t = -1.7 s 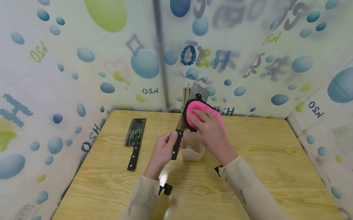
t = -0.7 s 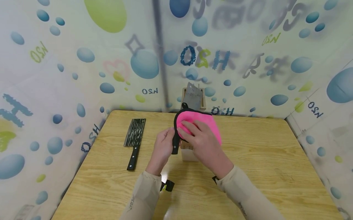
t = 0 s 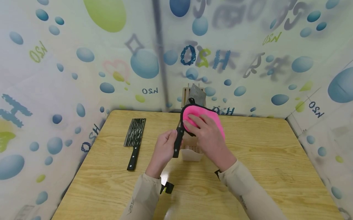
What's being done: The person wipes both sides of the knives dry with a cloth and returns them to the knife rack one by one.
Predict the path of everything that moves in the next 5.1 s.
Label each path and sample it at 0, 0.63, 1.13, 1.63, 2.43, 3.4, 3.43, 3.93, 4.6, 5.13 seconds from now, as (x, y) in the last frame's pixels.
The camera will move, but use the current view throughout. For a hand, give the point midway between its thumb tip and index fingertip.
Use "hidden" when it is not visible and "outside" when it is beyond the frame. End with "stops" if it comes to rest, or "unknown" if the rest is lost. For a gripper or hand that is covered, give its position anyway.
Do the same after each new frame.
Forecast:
pink cloth with black trim: (201, 121) (207, 113) (212, 108) (214, 102) (217, 103) (211, 111) (211, 112) (210, 119) stops
right hand: (189, 125) (196, 116) (200, 108) (202, 101) (206, 102) (200, 113) (200, 114) (198, 121) (197, 125) (195, 123)

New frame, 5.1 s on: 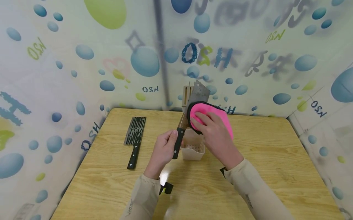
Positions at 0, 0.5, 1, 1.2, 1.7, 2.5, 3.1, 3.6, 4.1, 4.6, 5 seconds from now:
pink cloth with black trim: (209, 119) (209, 115) (213, 109) (215, 107) (216, 101) (220, 103) (218, 110) (214, 115) (210, 120) (208, 121) (205, 124)
right hand: (196, 122) (196, 118) (200, 111) (202, 108) (204, 102) (209, 103) (206, 111) (201, 117) (197, 123) (195, 124) (190, 128)

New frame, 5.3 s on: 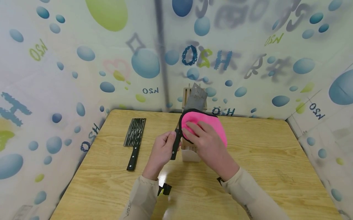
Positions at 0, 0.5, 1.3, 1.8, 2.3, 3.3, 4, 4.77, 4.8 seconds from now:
pink cloth with black trim: (202, 127) (204, 123) (202, 118) (214, 111) (218, 104) (210, 109) (204, 120) (210, 114) (211, 114)
left hand: (175, 137) (176, 139) (176, 137) (176, 138) (176, 139) (175, 144) stops
right hand: (185, 132) (191, 127) (203, 115) (218, 106) (220, 102) (204, 109) (192, 125) (200, 117) (200, 116)

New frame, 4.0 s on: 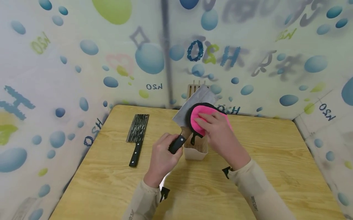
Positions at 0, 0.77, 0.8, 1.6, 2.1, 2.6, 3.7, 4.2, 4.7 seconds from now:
steel cleaver with black handle: (190, 118) (193, 118) (193, 118) (194, 118) (196, 119) (196, 120) (195, 119) (196, 122) (197, 122)
pink cloth with black trim: (208, 119) (216, 112) (216, 112) (225, 104) (226, 105) (221, 112) (207, 118) (214, 112) (219, 107)
right hand: (197, 123) (205, 115) (205, 114) (215, 105) (217, 105) (209, 113) (192, 123) (200, 116) (205, 108)

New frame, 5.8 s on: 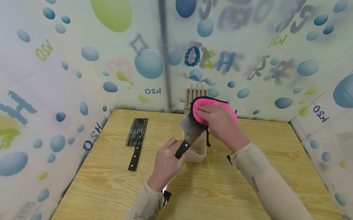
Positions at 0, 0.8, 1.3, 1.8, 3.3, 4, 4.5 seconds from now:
pink cloth with black trim: (213, 112) (206, 118) (203, 118) (206, 117) (219, 113) (213, 122) (210, 126)
right hand: (199, 115) (190, 128) (188, 130) (191, 126) (209, 113) (199, 124) (196, 130)

